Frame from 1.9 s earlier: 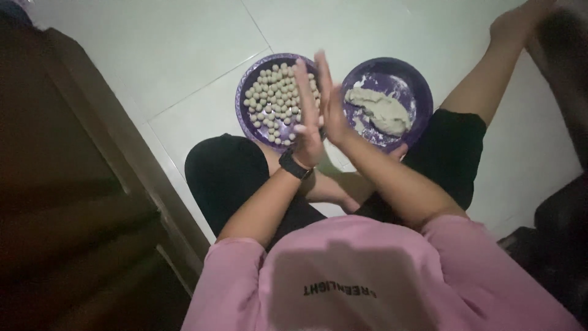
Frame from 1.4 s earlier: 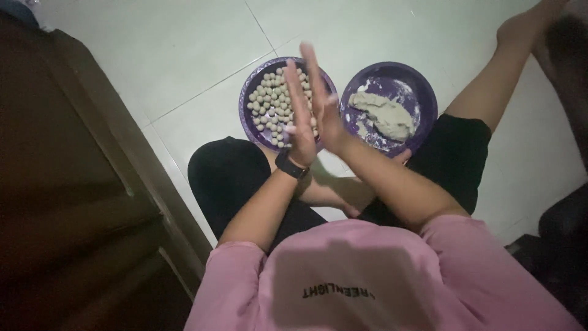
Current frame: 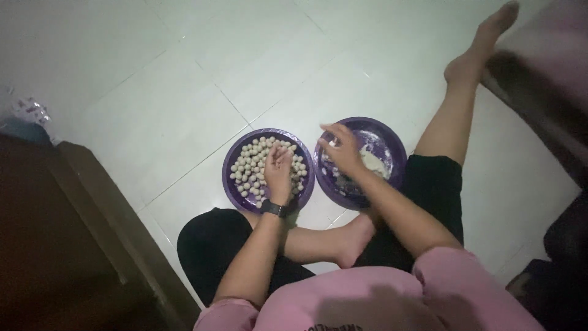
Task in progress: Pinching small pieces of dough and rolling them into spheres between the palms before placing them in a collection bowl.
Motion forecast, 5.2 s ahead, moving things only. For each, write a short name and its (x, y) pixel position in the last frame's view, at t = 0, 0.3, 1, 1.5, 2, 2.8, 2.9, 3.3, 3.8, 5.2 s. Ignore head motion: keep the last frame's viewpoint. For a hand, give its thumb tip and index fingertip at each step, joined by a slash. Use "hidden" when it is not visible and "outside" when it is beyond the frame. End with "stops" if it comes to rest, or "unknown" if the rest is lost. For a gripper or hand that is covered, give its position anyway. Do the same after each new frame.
small dough pieces: hidden hidden hidden hidden hidden hidden hidden (343, 156) (339, 168) (323, 191)
left hand: (291, 155)/(275, 144) (312, 157)/(310, 155) (352, 151)/(350, 147) (350, 157)/(350, 157) (351, 160)/(350, 160) (345, 163)/(346, 166) (344, 164)/(346, 165) (348, 157)/(344, 156) (342, 173)/(336, 165) (307, 167)/(309, 152)
right hand: (318, 142)/(319, 127) (372, 167)/(370, 153) (366, 166)/(370, 152) (367, 167)/(370, 158) (365, 159)/(365, 162) (355, 160)/(355, 160) (353, 161)/(354, 160) (351, 154)/(349, 152) (347, 174)/(342, 166) (325, 194)/(320, 194)

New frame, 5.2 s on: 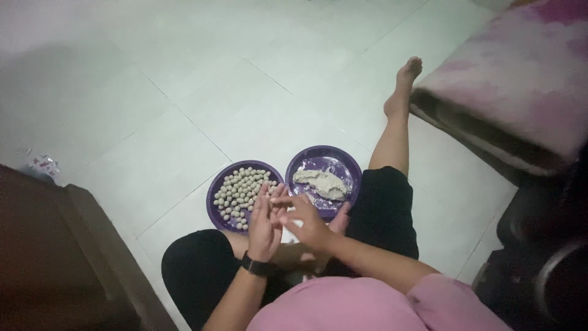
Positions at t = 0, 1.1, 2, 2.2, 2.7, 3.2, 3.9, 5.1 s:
left hand: (262, 196)/(266, 184) (270, 210)/(279, 187) (246, 215)/(254, 189) (261, 215)/(263, 190) (255, 213)/(254, 187) (268, 213)/(266, 190) (275, 218)/(274, 188) (271, 210)/(269, 191)
right hand: (278, 219)/(275, 219) (275, 206)/(268, 168) (273, 216)/(267, 183) (284, 198)/(283, 170) (279, 193)/(278, 164) (289, 197)/(282, 162) (291, 201)/(280, 176) (291, 195)/(285, 161)

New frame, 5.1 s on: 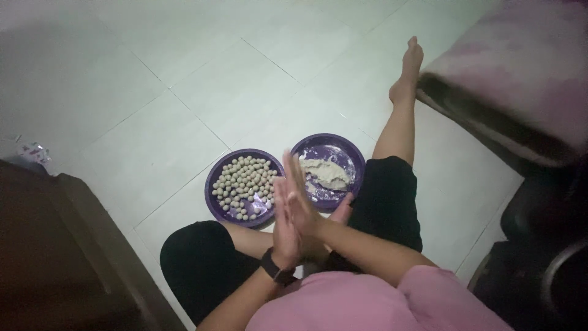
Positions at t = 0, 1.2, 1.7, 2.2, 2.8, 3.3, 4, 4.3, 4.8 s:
small dough pieces: hidden hidden hidden (295, 213) (292, 201) (285, 214) (287, 212) (287, 214) (296, 210)
left hand: (274, 198)/(271, 179) (253, 196)/(243, 174) (253, 207)/(243, 176) (264, 204)/(258, 173) (257, 204)/(254, 161) (257, 199)/(252, 160) (251, 199)/(249, 154) (293, 199)/(264, 162) (267, 200)/(260, 164)
right hand: (294, 183)/(288, 148) (324, 200)/(280, 163) (284, 204)/(279, 160) (307, 198)/(287, 150) (286, 206)/(283, 154) (292, 204)/(278, 153) (295, 211)/(281, 154) (308, 206)/(278, 158) (309, 194)/(288, 145)

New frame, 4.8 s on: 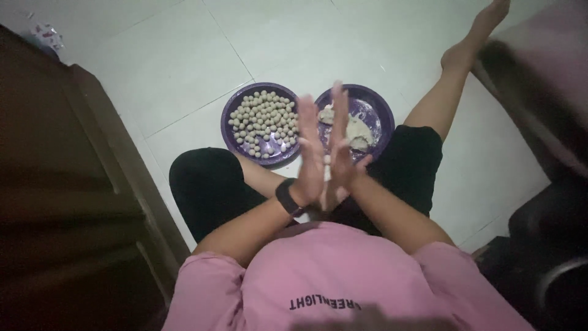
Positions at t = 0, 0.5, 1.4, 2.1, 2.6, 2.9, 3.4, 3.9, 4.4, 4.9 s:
small dough pieces: (327, 161) (327, 176) (331, 160) (321, 156) (316, 155) (313, 154) (308, 153) hidden hidden hidden
left hand: (300, 141)/(298, 99) (307, 144)/(304, 106) (306, 149)/(306, 105) (305, 146)/(297, 106) (290, 133)/(294, 112) (282, 127)/(281, 102) (285, 133)/(280, 112) (272, 109)/(263, 83) (252, 107)/(241, 86) (262, 110)/(255, 91)
right hand: (351, 148)/(340, 84) (352, 156)/(329, 91) (351, 138)/(341, 82) (335, 132)/(324, 93) (322, 146)/(313, 104) (314, 153)/(301, 111) (314, 124)/(303, 82) (293, 125)/(284, 87) (277, 117)/(268, 87) (292, 103)/(285, 68)

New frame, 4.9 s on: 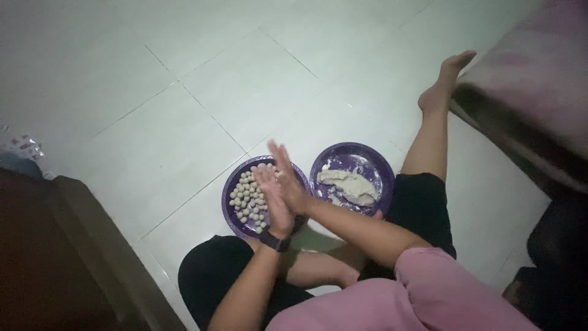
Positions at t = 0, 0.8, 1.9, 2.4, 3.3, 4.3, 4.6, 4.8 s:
left hand: (257, 185)/(248, 168) (270, 168)/(259, 159) (335, 177)/(336, 175) (333, 170)/(335, 172) (336, 170)/(335, 174) (339, 168)/(336, 166) (342, 166)/(337, 160) (353, 170)/(347, 165)
right hand: (282, 175)/(271, 145) (291, 162)/(292, 157) (342, 179)/(347, 176) (344, 176)/(342, 169) (343, 169)/(344, 170) (343, 167)/(339, 163) (344, 162)/(341, 156) (349, 170)/(349, 165)

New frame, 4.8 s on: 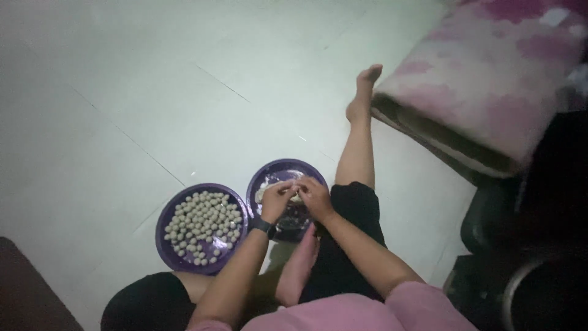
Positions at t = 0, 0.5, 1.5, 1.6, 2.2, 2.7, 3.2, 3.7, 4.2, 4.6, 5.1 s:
small dough pieces: (295, 188) (290, 188) (297, 193) (297, 194) (296, 190) (273, 207) (256, 231) hidden hidden hidden hidden
left hand: (299, 188)/(294, 184) (290, 190)/(284, 188) (277, 193)/(274, 188) (277, 195)/(275, 188) (277, 196)/(275, 190) (259, 183)/(273, 178) (236, 207)/(237, 190) (229, 225)/(231, 196) (210, 240)/(214, 201) (236, 236)/(233, 198) (223, 239)/(219, 197)
right hand: (296, 188)/(295, 184) (291, 192)/(288, 187) (295, 197)/(296, 192) (295, 200)/(295, 194) (294, 197)/(297, 188) (276, 208)/(281, 200) (255, 195)/(249, 173) (245, 198)/(240, 167) (256, 200)/(249, 172) (253, 224)/(247, 185) (257, 254)/(238, 203)

